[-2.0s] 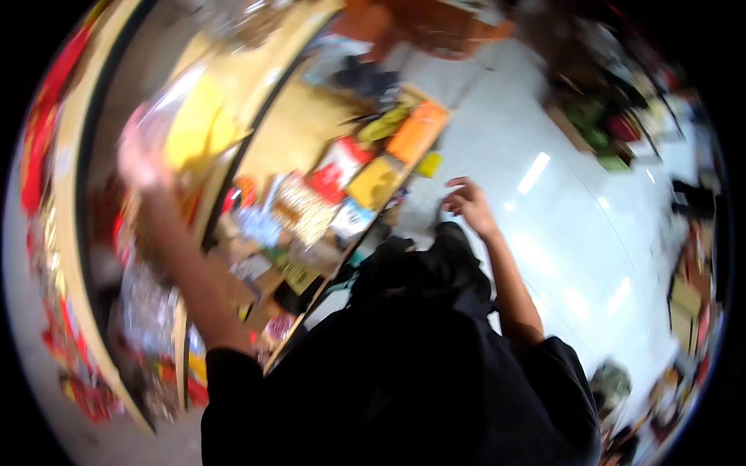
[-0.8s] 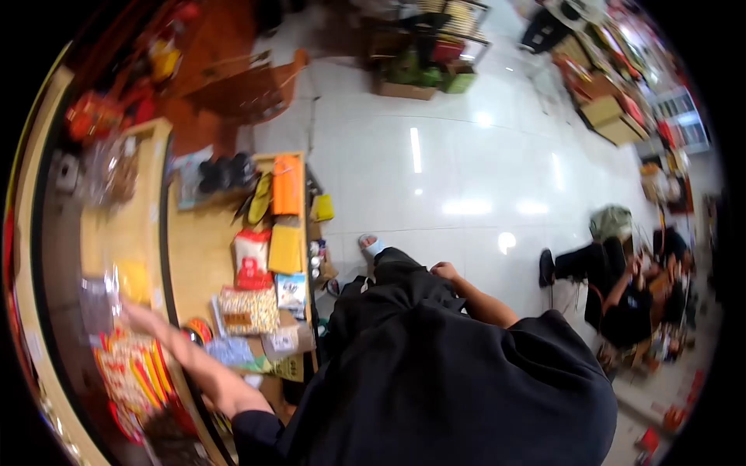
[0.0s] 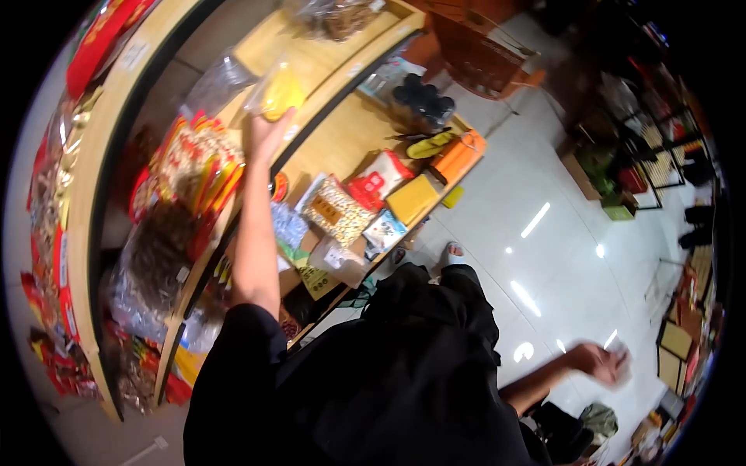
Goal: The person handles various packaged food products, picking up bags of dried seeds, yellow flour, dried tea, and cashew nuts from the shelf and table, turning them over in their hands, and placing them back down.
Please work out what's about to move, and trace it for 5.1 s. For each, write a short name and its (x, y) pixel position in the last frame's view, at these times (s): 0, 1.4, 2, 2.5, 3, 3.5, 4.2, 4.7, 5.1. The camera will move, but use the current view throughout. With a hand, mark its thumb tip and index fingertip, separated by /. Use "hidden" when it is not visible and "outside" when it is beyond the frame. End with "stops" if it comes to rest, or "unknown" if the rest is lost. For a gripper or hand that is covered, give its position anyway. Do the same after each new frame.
clear zip bag of yellow flour: (279, 92) (280, 96) (266, 84) (397, 164) (481, 199) (523, 216) (475, 242) (482, 254) (476, 249)
left hand: (292, 107)/(282, 100) (293, 114)/(288, 107) (276, 99)/(261, 90) (385, 204)/(378, 156) (413, 271)/(406, 213) (479, 285)/(503, 225) (383, 260)/(380, 264) (410, 280)/(411, 280) (420, 249)/(417, 254)
right hand: (614, 367)/(627, 368) (447, 265)/(450, 251) (381, 170)/(384, 152) (390, 201)/(420, 145) (469, 221)/(504, 184) (514, 245)/(538, 200) (471, 270)/(490, 215) (488, 267)/(489, 231) (481, 257)/(483, 231)

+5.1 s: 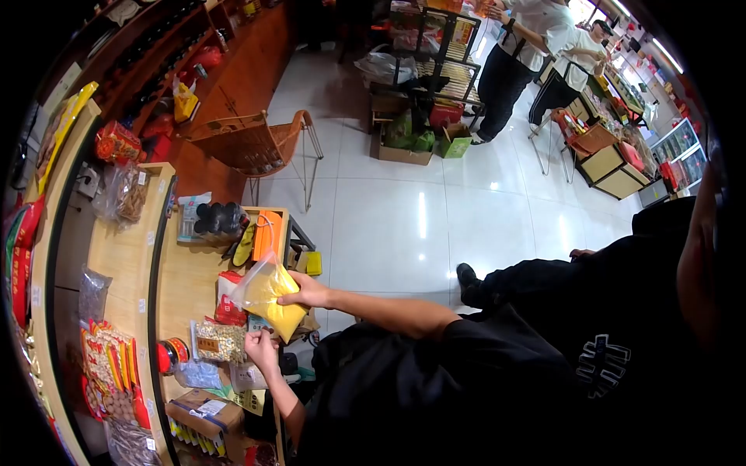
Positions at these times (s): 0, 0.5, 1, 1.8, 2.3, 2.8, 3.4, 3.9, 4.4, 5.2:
clear zip bag of yellow flour: (275, 298) (269, 305) (272, 306) (258, 309) (211, 280) (202, 214) (186, 219) (175, 272) (183, 290) (201, 267)
left hand: (261, 327)/(263, 332) (248, 335)/(259, 320) (280, 320)/(273, 309) (264, 318)/(255, 308) (202, 299)/(203, 283) (185, 235)/(184, 227) (188, 243)/(174, 223) (180, 294)/(166, 271) (189, 306)/(174, 288) (205, 289)/(190, 267)
right hand: (278, 302)/(274, 282) (274, 310)/(269, 287) (281, 316)/(272, 295) (262, 307)/(260, 295) (216, 283)/(213, 257) (209, 218)/(199, 191) (192, 215)/(192, 198) (181, 276)/(178, 247) (185, 293)/(185, 265) (203, 278)/(203, 251)

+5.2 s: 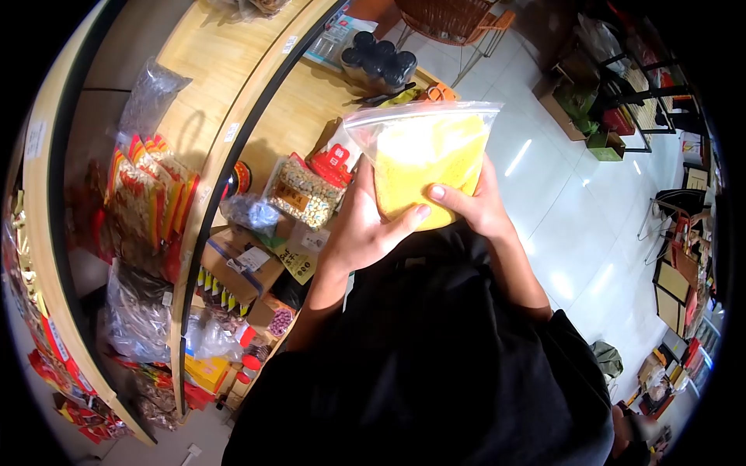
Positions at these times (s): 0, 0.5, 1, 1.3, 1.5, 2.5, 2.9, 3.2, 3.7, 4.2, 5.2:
clear zip bag of yellow flour: (428, 163) (425, 159) (417, 152) (426, 150) (429, 148) (458, 149) (471, 153) (478, 155) (486, 162) (525, 181) (567, 213)
left hand: (422, 205)/(397, 144) (404, 211)/(381, 143) (406, 206)/(378, 146) (414, 203)/(386, 140) (416, 202)/(386, 138) (440, 205)/(415, 132) (453, 212)/(429, 137) (461, 215)/(436, 138) (467, 222)/(444, 143) (494, 242)/(487, 155) (516, 246)/(522, 170)
right hand: (432, 189)/(436, 137) (430, 184)/(435, 132) (423, 177)/(425, 126) unknown

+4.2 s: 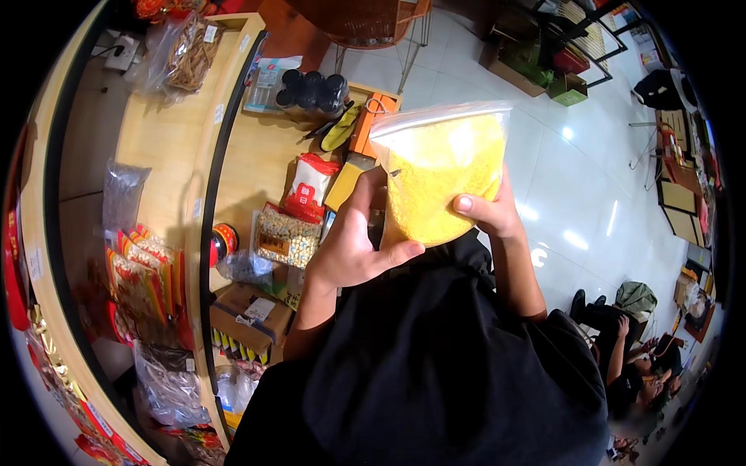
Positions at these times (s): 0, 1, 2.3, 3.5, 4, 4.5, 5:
clear zip bag of yellow flour: (444, 174) (496, 183) (447, 176) (295, 137) (291, 134) (289, 130) (293, 125)
left hand: (426, 247)/(396, 164) (454, 242)/(448, 160) (347, 140)/(354, 110) (280, 131)/(279, 133) (276, 130)/(276, 132) (275, 126)/(275, 126) (281, 124)/(280, 124)
right hand: (457, 200)/(450, 135) (516, 218)/(514, 157) (458, 180)/(431, 128) (317, 118)/(309, 114) (351, 174)/(341, 169) (427, 177)/(422, 171) (444, 180)/(439, 176)

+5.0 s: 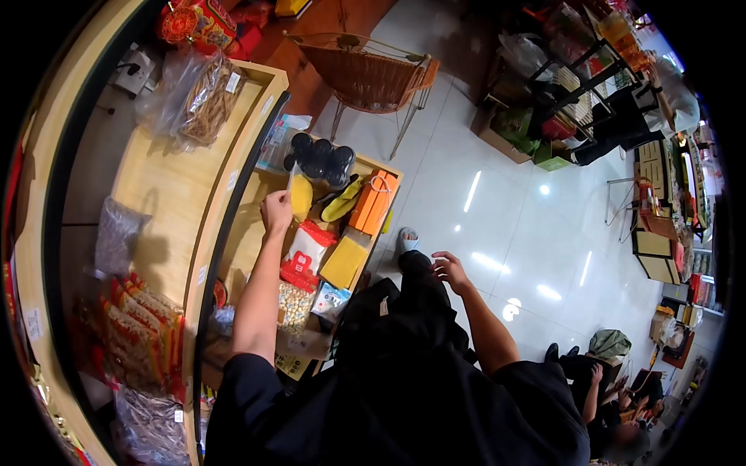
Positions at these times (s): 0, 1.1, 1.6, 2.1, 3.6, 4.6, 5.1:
clear zip bag of yellow flour: (300, 195) (317, 203) (317, 204) (320, 204) (307, 209) stops
left hand: (287, 193)/(286, 191) (308, 205)/(307, 205) (306, 207)/(305, 206) (312, 197)/(310, 197) (269, 264)/(271, 259) (189, 221)/(178, 214) (139, 242)/(117, 259)
right hand: (437, 262)/(433, 257) (448, 272)/(444, 270) (443, 271)/(438, 270) (443, 276)/(439, 274) (390, 223)/(384, 222) (238, 98)/(233, 83) (175, 195)/(161, 190)

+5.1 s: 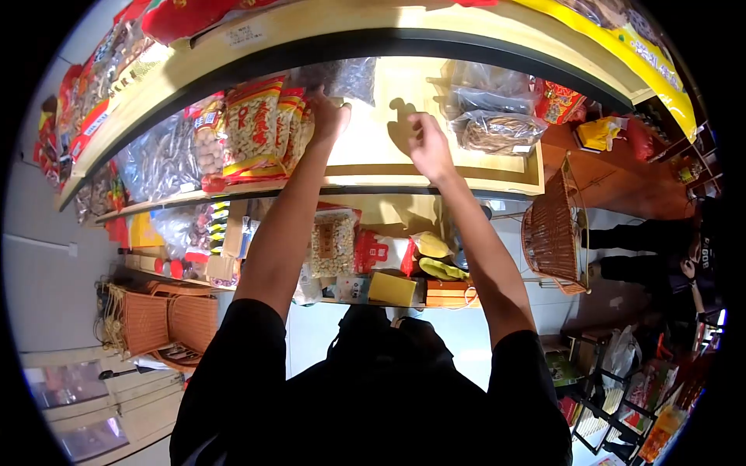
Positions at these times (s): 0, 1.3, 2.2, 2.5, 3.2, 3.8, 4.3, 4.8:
clear bag of dark dried tea: (346, 79) (419, 198) (396, 296) (388, 266) (395, 207) stops
left hand: (349, 104)/(322, 83) (391, 205)/(379, 168) (387, 301)/(367, 276) (377, 270)/(359, 249) (381, 208)/(361, 194) (373, 206)/(360, 197) (371, 305)/(375, 304) (347, 331)/(336, 330)
right hand: (414, 138)/(412, 120) (453, 206)/(461, 185) (421, 300)/(428, 290) (409, 283)/(425, 262) (411, 214)/(424, 203) (408, 210)/(411, 204) (441, 320)/(443, 323) (431, 278)/(432, 282)

